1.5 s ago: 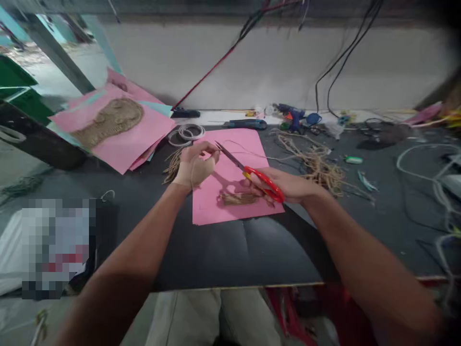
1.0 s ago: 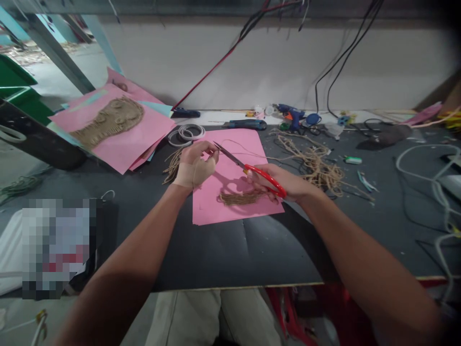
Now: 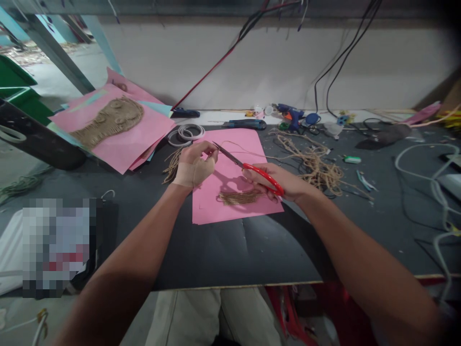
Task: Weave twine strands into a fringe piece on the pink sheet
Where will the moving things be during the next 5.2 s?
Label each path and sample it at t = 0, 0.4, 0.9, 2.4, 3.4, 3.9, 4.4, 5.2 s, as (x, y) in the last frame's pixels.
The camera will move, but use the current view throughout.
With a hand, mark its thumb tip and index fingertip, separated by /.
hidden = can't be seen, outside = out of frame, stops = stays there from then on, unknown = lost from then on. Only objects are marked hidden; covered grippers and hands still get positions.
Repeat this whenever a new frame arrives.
scissors with red and yellow handles: (248, 168) (248, 168) (248, 168) (253, 159) (240, 174) (242, 173) (239, 173) (237, 174)
long twine strand: (243, 149) (243, 149) (243, 153) (229, 153) stops
short twine piece: (214, 154) (214, 154) (213, 154) (191, 167) (193, 185) (183, 182) (175, 195) (175, 195)
left hand: (214, 152)/(216, 154) (214, 153)/(216, 155) (213, 151)/(216, 155) (195, 141)/(196, 143) (199, 147)/(202, 149) (189, 151)/(193, 147) (177, 160)/(180, 163) unknown
right hand: (241, 176)/(248, 182) (242, 175)/(248, 182) (242, 174)/(253, 185) (249, 167)/(260, 170) (251, 166)/(248, 166) (251, 166)/(248, 167) (248, 166)/(246, 168) (231, 184)/(225, 181)

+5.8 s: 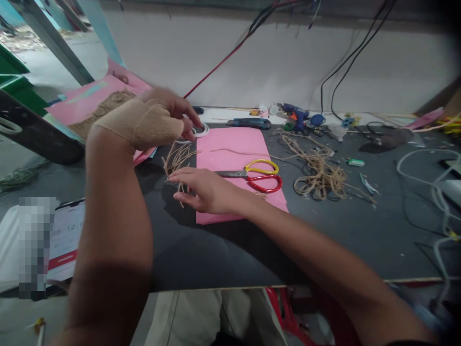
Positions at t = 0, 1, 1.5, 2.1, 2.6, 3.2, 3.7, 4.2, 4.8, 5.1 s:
long twine strand: (236, 153) (236, 153) (236, 153) (236, 153) (236, 153) (236, 153) (226, 148) stops
short twine piece: (181, 151) (181, 140) (173, 126) (207, 133) (224, 133) (222, 150) (219, 147) (220, 151) stops
left hand: (183, 128)/(196, 128) (194, 108)/(206, 106) (181, 88)/(193, 85) (220, 99)/(219, 99) (232, 119)/(232, 120) (214, 147)/(215, 146) (208, 152)/(211, 151) (211, 155)/(213, 155) (214, 155)/(215, 156) (219, 156)/(219, 155)
right hand: (176, 196)/(166, 189) (178, 186)/(170, 184) (185, 195)/(178, 191) (219, 128)/(219, 123) (221, 138)/(222, 142) (236, 151)/(234, 151) (231, 150)/(230, 150) (231, 155)/(227, 155) (234, 153)/(231, 149) (230, 154)/(226, 149)

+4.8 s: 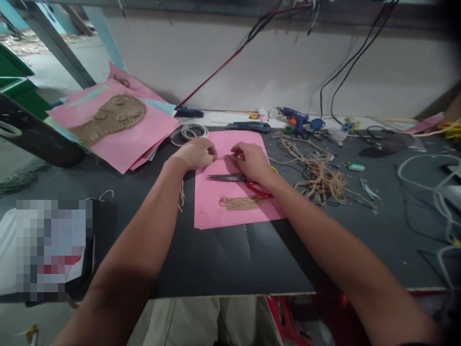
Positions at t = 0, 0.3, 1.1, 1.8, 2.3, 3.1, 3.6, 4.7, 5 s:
long twine strand: (225, 157) (225, 156) (224, 158) (226, 158) (225, 157) (224, 158) (228, 158) (245, 153) (244, 158)
right hand: (233, 156)/(230, 153) (229, 157)/(225, 153) (227, 158)/(225, 160) (227, 159)/(226, 160) (227, 159)/(226, 161) (227, 159)/(226, 161) (228, 159)/(225, 160) (254, 151)/(254, 153) (250, 157)/(248, 156)

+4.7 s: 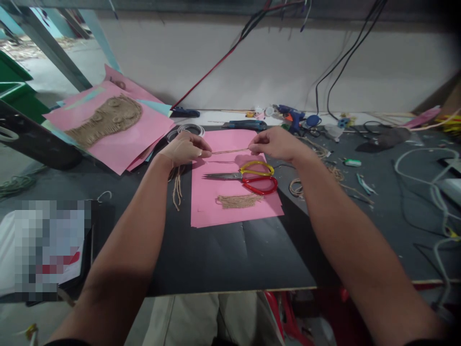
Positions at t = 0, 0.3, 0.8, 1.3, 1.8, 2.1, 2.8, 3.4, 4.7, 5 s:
long twine strand: (233, 151) (231, 156) (229, 153) (228, 151) (228, 152) (228, 152) (224, 153) (226, 149) (226, 155) (233, 153)
left hand: (210, 156)/(210, 154) (211, 155)/(210, 153) (210, 152)/(209, 150) (209, 151)/(208, 148) (207, 152)/(208, 150) (208, 153)/(208, 151) (210, 149)/(208, 147) (209, 148)/(206, 145) (208, 157)/(209, 153) (228, 158)/(231, 154)
right hand: (250, 150)/(250, 152) (245, 155)/(243, 154) (240, 158)/(242, 161) (238, 158)/(240, 161) (237, 153)/(239, 154) (238, 152)/(240, 152) (230, 157)/(238, 158) (232, 154)/(240, 151) (237, 156)/(238, 153) (235, 156)/(237, 153)

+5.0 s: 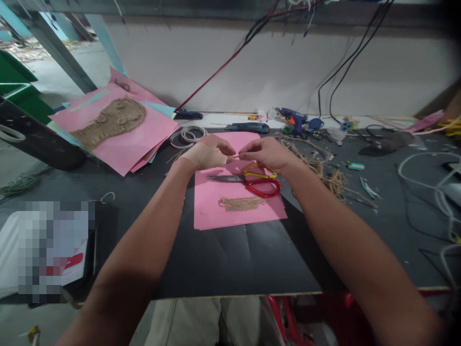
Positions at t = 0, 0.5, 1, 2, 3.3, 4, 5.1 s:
scissors with red and yellow handles: (244, 180) (244, 180) (244, 180) (244, 180) (245, 178) (241, 175) (258, 169)
long twine strand: (237, 156) (238, 158) (251, 154) (259, 135) (243, 141) (239, 144) (234, 137)
short twine piece: (233, 157) (233, 161) (223, 167) hidden hidden hidden (207, 156)
left hand: (232, 160)/(234, 157) (233, 161)/(235, 162) (226, 163)/(229, 165) (197, 132)/(197, 131) (221, 137)/(222, 138) (217, 146)/(219, 147) (219, 140)/(221, 142)
right hand: (239, 158)/(241, 155) (239, 157)/(241, 155) (276, 150)/(273, 149) (318, 151)/(317, 150) (264, 185)/(258, 178) (261, 181)/(258, 173) (271, 163)/(258, 192)

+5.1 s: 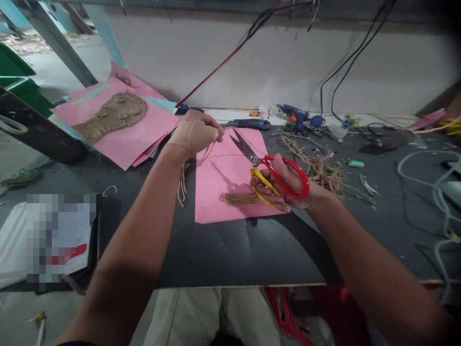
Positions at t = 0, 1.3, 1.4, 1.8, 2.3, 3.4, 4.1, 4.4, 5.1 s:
scissors with red and yellow handles: (259, 164) (260, 176) (261, 175) (261, 175) (261, 176) (260, 173) (263, 177) stops
long twine strand: (236, 133) (247, 156) stops
short twine piece: (208, 152) (210, 184) (210, 182) hidden hidden hidden hidden hidden hidden
left hand: (221, 135)/(223, 138) (229, 163)/(228, 168) (229, 162)/(228, 168) (227, 163)/(226, 165) (227, 160)/(225, 163) (225, 156)/(225, 160) (230, 159)/(230, 164) (231, 163)/(231, 167) (229, 166)/(230, 169)
right hand: (272, 158)/(258, 187) (261, 189)/(262, 192) (261, 187)/(261, 191) (261, 182)/(263, 191) (262, 181)/(262, 191) (259, 181)/(267, 190) (272, 185)/(265, 196) (272, 187)/(268, 195) (267, 188)/(269, 194)

